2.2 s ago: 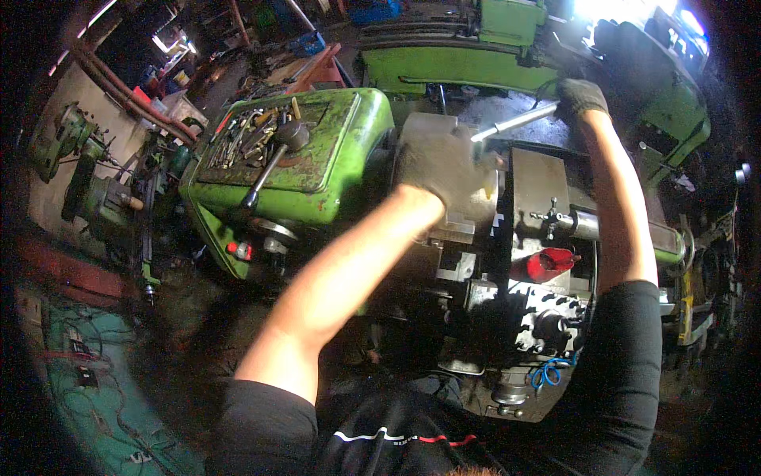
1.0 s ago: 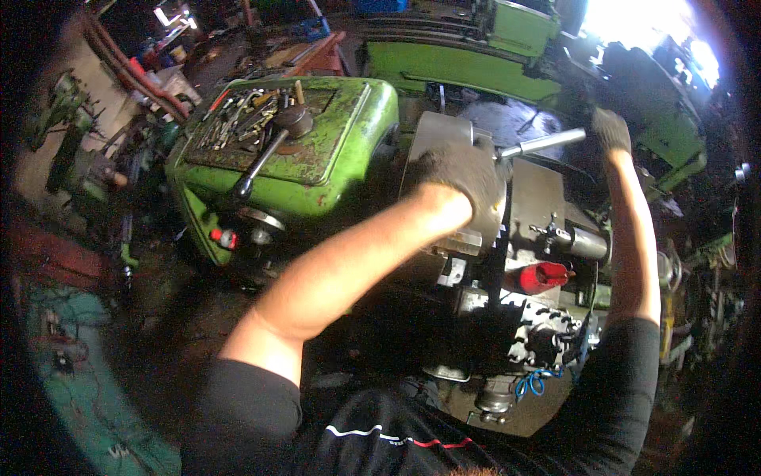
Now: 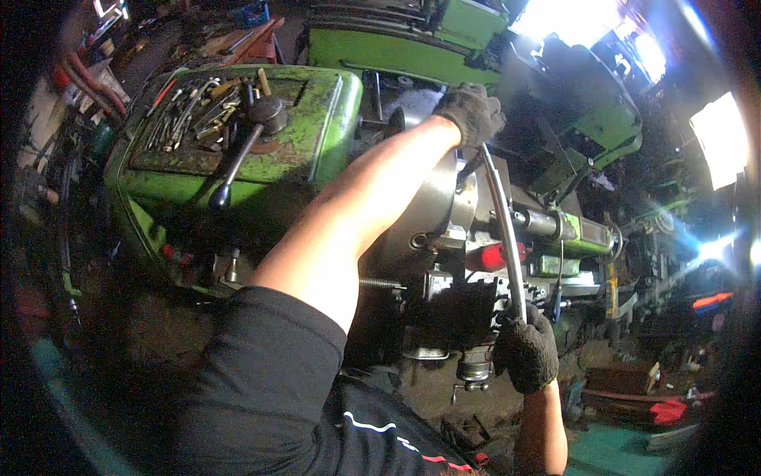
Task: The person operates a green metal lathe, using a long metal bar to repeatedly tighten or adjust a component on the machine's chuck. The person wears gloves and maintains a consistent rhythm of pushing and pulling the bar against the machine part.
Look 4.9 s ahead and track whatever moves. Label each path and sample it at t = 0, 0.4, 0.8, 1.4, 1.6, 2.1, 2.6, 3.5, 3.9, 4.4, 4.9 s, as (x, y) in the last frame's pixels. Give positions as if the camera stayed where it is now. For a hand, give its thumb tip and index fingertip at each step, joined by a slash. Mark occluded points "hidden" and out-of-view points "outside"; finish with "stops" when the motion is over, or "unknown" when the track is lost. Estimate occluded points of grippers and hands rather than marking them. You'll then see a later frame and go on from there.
chuck key with long steel bar handle: (501, 208) (485, 219) (441, 225) (510, 218) (507, 211) (506, 150) (514, 163) (523, 207) (508, 227) (482, 237) (441, 207)
left hand: (489, 118)/(487, 110) (474, 142)/(477, 112) (499, 173)/(519, 121) (521, 174)/(500, 152) (484, 165)/(463, 151) (473, 148)/(459, 140) (476, 163)/(464, 154) (485, 183)/(468, 159) (485, 180)/(478, 160) (479, 163)/(487, 157) (476, 160)/(483, 156)
right hand: (509, 323)/(503, 310) (487, 302)/(479, 286) (371, 254)/(373, 243) (506, 278)/(492, 264) (520, 273)/(510, 260) (539, 161)/(545, 157) (542, 186)/(553, 177) (562, 277)/(572, 272) (521, 313)/(521, 318) (457, 320)/(454, 321) (381, 249)/(379, 249)

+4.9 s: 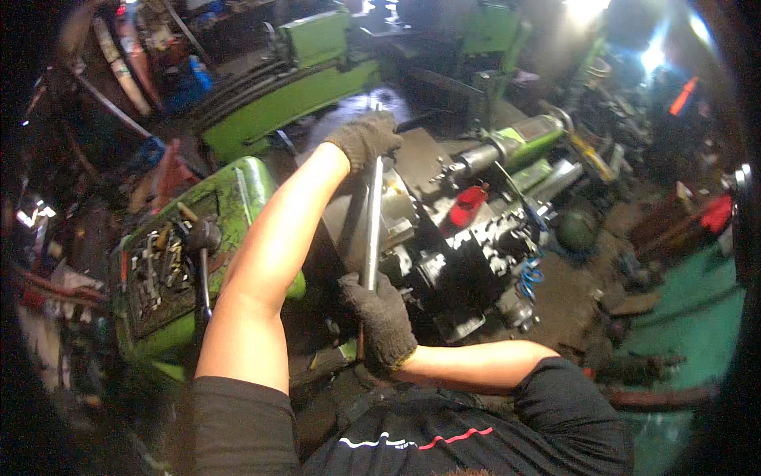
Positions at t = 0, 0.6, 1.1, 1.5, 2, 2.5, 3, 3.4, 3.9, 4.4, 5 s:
chuck key with long steel bar handle: (375, 214) (429, 162) (385, 113) (365, 119) (361, 120) (363, 123) (410, 136) (416, 151) (430, 166) (416, 180) (352, 203)
left hand: (382, 154)/(387, 146) (363, 156)/(350, 155) (378, 144)/(347, 158) (379, 160)/(364, 155) (366, 168)/(348, 152) (347, 148)/(336, 158) (350, 161)/(334, 156) (343, 150)/(341, 142) (357, 137)/(353, 140) (346, 142)/(343, 139) (352, 132)/(356, 132)
right hand: (342, 283)/(345, 282) (505, 199)/(491, 174) (427, 80)/(424, 71) (369, 88)/(367, 84) (367, 93)/(365, 90) (381, 94)/(380, 85) (467, 128)/(475, 116) (498, 177)/(505, 160) (513, 223)/(510, 212) (487, 241)/(473, 234) (346, 270)/(332, 266)

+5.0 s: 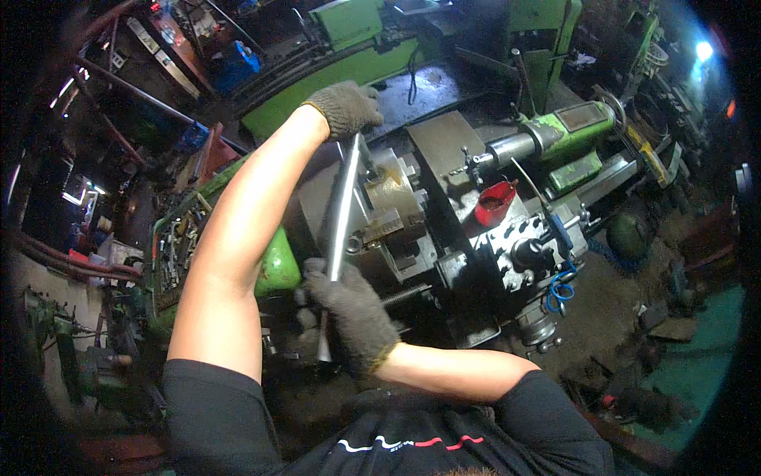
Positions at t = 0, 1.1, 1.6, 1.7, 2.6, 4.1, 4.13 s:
chuck key with long steel bar handle: (346, 200) (393, 99) (377, 100) (371, 102) (419, 119) (369, 222) (368, 229)
left hand: (363, 120)/(369, 119) (354, 130)/(351, 130) (354, 137)/(344, 143) (343, 139)/(333, 139) (382, 140)/(349, 136) (403, 142)/(364, 141) (403, 144)/(362, 142)
right hand: (308, 277)/(306, 269) (453, 69)/(454, 64) (407, 68)/(405, 60) (418, 73)/(417, 62) (500, 119)/(526, 114) (338, 306)/(335, 304) (343, 315)/(340, 311)

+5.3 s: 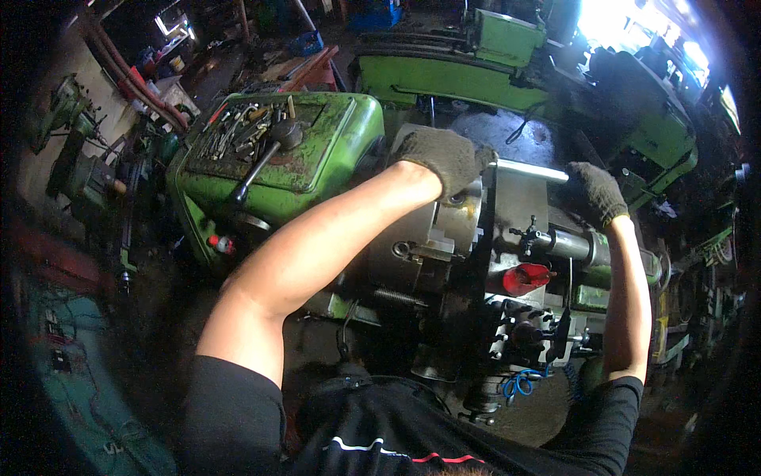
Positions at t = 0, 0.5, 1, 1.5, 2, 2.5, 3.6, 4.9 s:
chuck key with long steel bar handle: (523, 168) (521, 176) (520, 211) (533, 225) (496, 258) (396, 196) (494, 229) (528, 228)
left hand: (488, 159)/(457, 166) (467, 169)/(461, 162) (480, 168)/(455, 163) (500, 164)/(482, 158) (515, 174)/(532, 151) (475, 157)/(506, 145) (483, 156)/(454, 151) (485, 173)/(473, 167)
right hand: (568, 187)/(574, 177) (577, 205)/(586, 198) (579, 277)/(587, 271) (566, 306)/(572, 307) (457, 343)/(454, 341) (305, 232)/(305, 228) (513, 321)/(514, 310) (562, 303)/(570, 305)

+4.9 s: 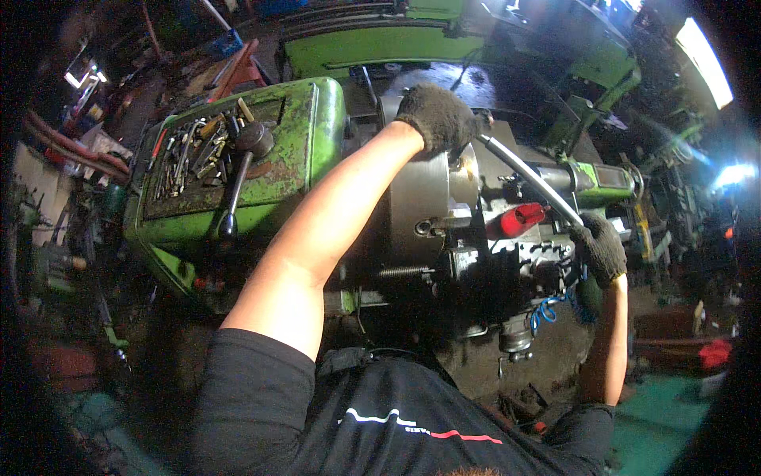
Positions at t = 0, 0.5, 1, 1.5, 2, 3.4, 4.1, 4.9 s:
chuck key with long steel bar handle: (523, 170) (485, 200) (392, 184) (487, 195) (506, 152) (502, 140) (404, 171) (424, 77)
left hand: (469, 127)/(453, 124) (470, 110)/(466, 77) (469, 135)/(485, 107) (483, 106)/(481, 95) (482, 118)/(454, 120) (432, 109)/(440, 99) (457, 136)/(475, 99) (467, 125)/(454, 124)
right hand: (572, 229)/(575, 229) (479, 292)/(472, 290) (311, 229)/(315, 225) (500, 260)/(483, 265) (555, 200)/(557, 187) (561, 202)/(569, 190) (320, 252)/(318, 236) (616, 253)/(604, 240)

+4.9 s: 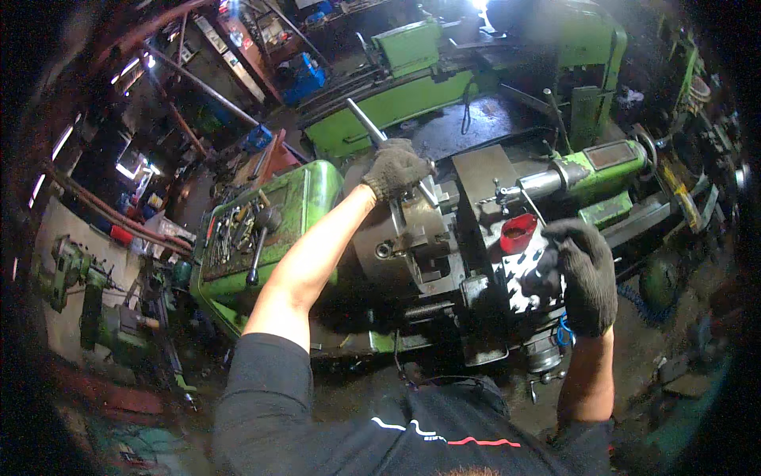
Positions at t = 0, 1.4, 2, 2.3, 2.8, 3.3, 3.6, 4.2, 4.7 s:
chuck key with long steel bar handle: (380, 140) (447, 187) (391, 233) (400, 210) (387, 185) (387, 173) (403, 156) (397, 143) (408, 160)
round steel lathe chuck: (404, 236) (404, 236) (404, 236) (404, 236) (404, 236) (404, 236) (404, 236) (404, 236) (393, 215)
left hand: (428, 167)/(420, 170) (386, 152)/(370, 123) (434, 133)/(418, 108) (457, 149)/(461, 134) (372, 206)/(371, 180) (368, 180)/(356, 178) (387, 122)/(384, 112) (427, 177)/(421, 157) (468, 232)/(446, 233)
right hand: (562, 240)/(552, 231) (522, 234)/(539, 223) (350, 299)/(358, 313) (294, 251)/(280, 243) (372, 222)/(375, 211) (437, 159)/(462, 160) (437, 202)/(460, 207) (415, 109)/(423, 103) (376, 126)/(372, 121)

